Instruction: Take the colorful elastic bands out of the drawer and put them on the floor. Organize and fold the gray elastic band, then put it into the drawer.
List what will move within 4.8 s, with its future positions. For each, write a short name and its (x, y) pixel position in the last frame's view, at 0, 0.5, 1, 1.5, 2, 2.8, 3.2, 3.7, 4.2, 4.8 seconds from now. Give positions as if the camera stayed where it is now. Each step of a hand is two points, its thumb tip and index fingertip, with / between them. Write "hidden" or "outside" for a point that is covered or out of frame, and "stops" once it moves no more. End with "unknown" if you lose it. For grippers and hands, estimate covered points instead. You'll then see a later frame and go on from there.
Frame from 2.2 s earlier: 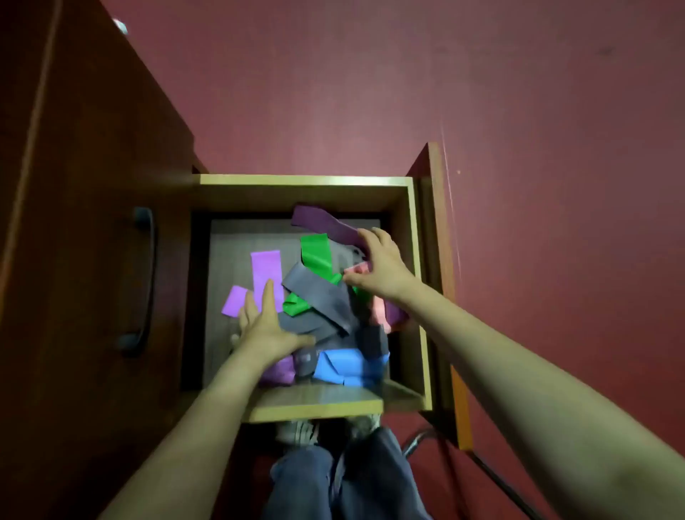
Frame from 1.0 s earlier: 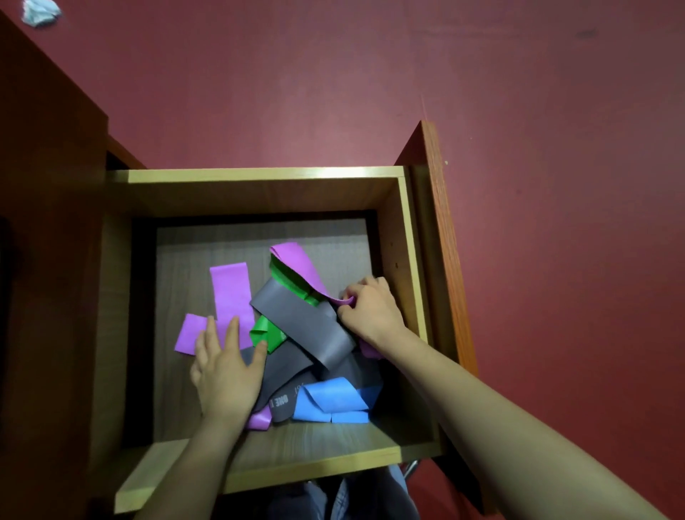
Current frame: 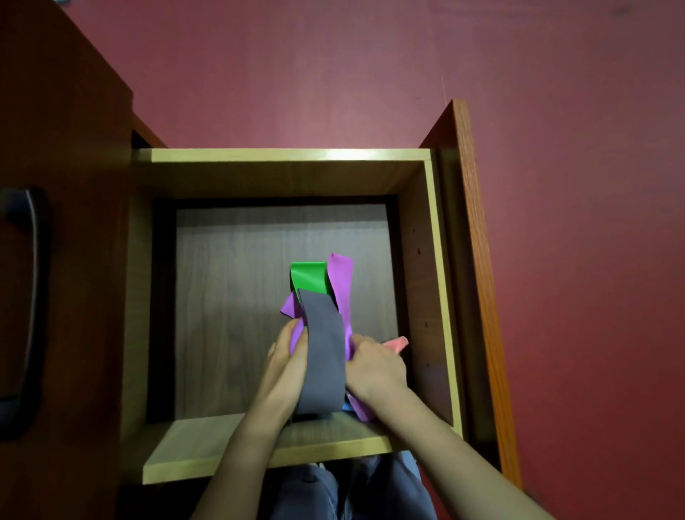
bunch of colorful elastic bands: (323, 341) (330, 335) (480, 271) outside (543, 313) (471, 346) stops
stack of gray elastic bands: hidden hidden hidden hidden hidden (478, 337) (467, 333) (474, 307) (471, 343) (447, 360)
left hand: (316, 323)/(305, 314) (325, 307)/(329, 292) (508, 239)/(503, 217) outside (531, 287)/(523, 302) (428, 337)/(417, 324) (431, 327)/(444, 328) (448, 309)/(448, 303) (477, 322)/(483, 322) (446, 340)/(462, 349)
right hand: (327, 347)/(342, 348) (321, 330)/(324, 335) (462, 263)/(488, 282) (668, 269)/outside (555, 309)/(537, 319) (516, 319)/(512, 310) (459, 310)/(458, 306) (465, 303)/(475, 314) (467, 356)/(464, 354) (477, 354)/(469, 351)

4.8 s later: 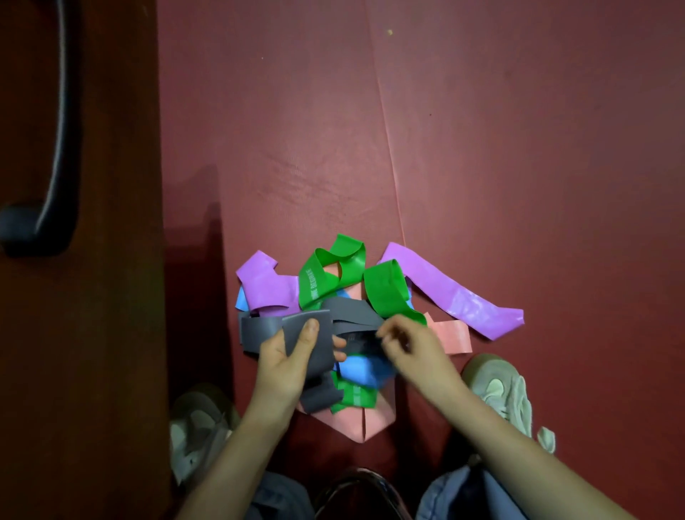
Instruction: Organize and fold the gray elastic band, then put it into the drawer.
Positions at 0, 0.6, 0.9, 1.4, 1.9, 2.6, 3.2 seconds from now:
stack of gray elastic bands: (314, 354) (318, 337) (320, 325) (338, 340) (343, 325) (346, 322) (366, 327)
gray elastic band: (359, 319) (382, 317) (414, 323) (365, 349) hidden hidden hidden
left hand: (312, 317)/(335, 333) (319, 302)/(338, 305) (318, 285)/(336, 286) (320, 287)/(359, 286) (363, 309)/(371, 302) (352, 298)/(362, 297) (389, 315)/(392, 319)
right hand: (388, 342)/(375, 337) (414, 302)/(423, 302) (379, 311)/(385, 302) (353, 323)/(325, 287) (341, 309)/(357, 222) (356, 350)/(337, 317) (361, 363)/(354, 362)

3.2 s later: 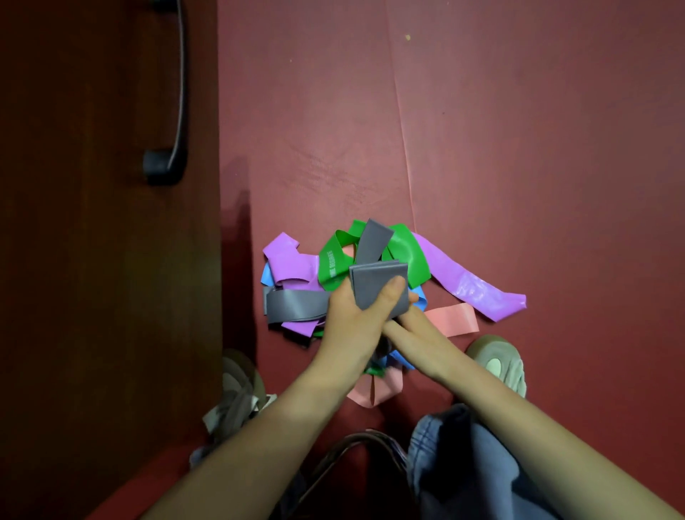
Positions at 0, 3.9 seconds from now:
stack of gray elastic bands: (378, 289) (333, 286)
left hand: (398, 276)/(401, 276) (322, 249)/(327, 255)
right hand: (373, 322)/(366, 325) (355, 299)/(357, 293)

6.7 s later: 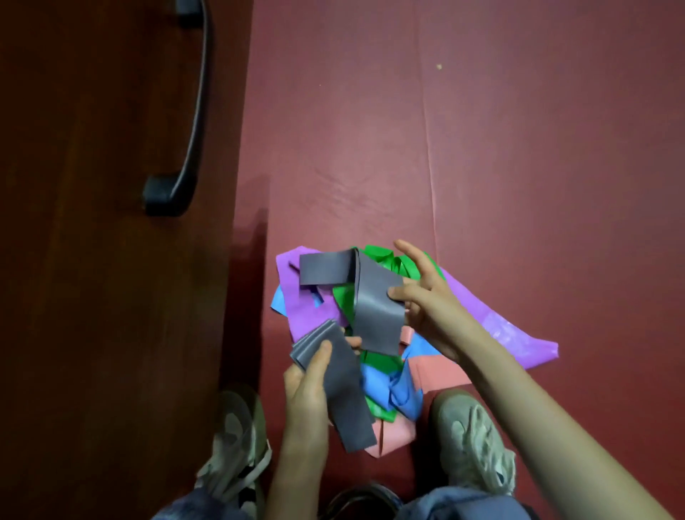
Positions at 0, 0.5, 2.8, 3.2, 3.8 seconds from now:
stack of gray elastic bands: (340, 375) (400, 360) (447, 264) hidden hidden
gray elastic band: (369, 295) (433, 305) hidden hidden hidden
left hand: (340, 338)/(356, 340) (417, 337)/(417, 327) unknown
right hand: (382, 293)/(382, 247) (438, 315)/(421, 296) (440, 350)/(410, 260) unknown

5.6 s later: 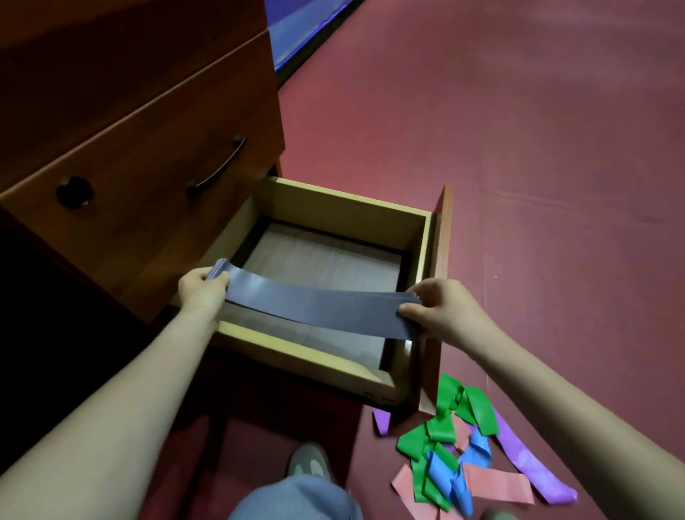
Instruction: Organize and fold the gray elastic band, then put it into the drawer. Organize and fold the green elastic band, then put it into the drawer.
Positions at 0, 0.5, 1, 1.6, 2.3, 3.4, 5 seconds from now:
stack of gray elastic bands: (319, 308) (291, 333) (287, 335) (287, 335) hidden hidden hidden
green elastic band: (447, 399) (447, 399) (447, 399) (447, 399) (447, 399) (455, 401) (470, 425)
green elastic band: (477, 410) (477, 410) (477, 410) (477, 410) (477, 410) (472, 399) (496, 401)
left hand: (224, 275)/(227, 271) (216, 293)/(212, 289) (238, 285)/(232, 276) (579, 334)/(582, 322) (446, 400)/(446, 396) (458, 399)/(451, 398) (473, 384)/(482, 391)
right hand: (398, 304)/(403, 299) (358, 345)/(363, 343) (356, 341)/(362, 323) (555, 359)/(546, 350) (518, 449)/(513, 453) (472, 397)/(475, 381) (462, 426)/(456, 449)

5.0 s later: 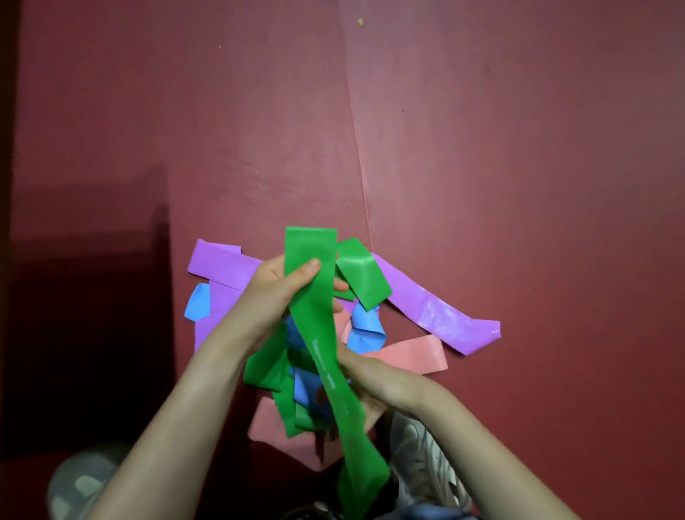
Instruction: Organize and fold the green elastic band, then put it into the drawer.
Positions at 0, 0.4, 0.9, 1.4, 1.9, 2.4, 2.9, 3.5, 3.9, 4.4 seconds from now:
green elastic band: (321, 338) (315, 342) (322, 329) (344, 335) (342, 332) (346, 338) (354, 348) (337, 330) (334, 330) (319, 310)
green elastic band: (363, 273) (349, 267) (364, 281) (357, 295) (366, 294) (351, 296) (348, 292) (329, 279) (327, 275) (322, 297)
left hand: (318, 258)/(334, 266) (308, 281)/(324, 283) (311, 261)/(331, 261) (345, 271)/(361, 263) (338, 269)/(354, 262) (342, 264)/(358, 256) (317, 240)/(372, 252) (313, 234)/(344, 237) (295, 229)/(327, 232) (288, 225)/(320, 225)
right hand: (317, 334)/(309, 382) (360, 271)/(371, 258) (362, 280)/(380, 248) (370, 305)/(359, 274) (366, 285)/(364, 284) (365, 263)/(366, 271) (365, 252)/(372, 256) (338, 304)/(336, 299) (372, 297)/(377, 317) (339, 358)/(337, 357)

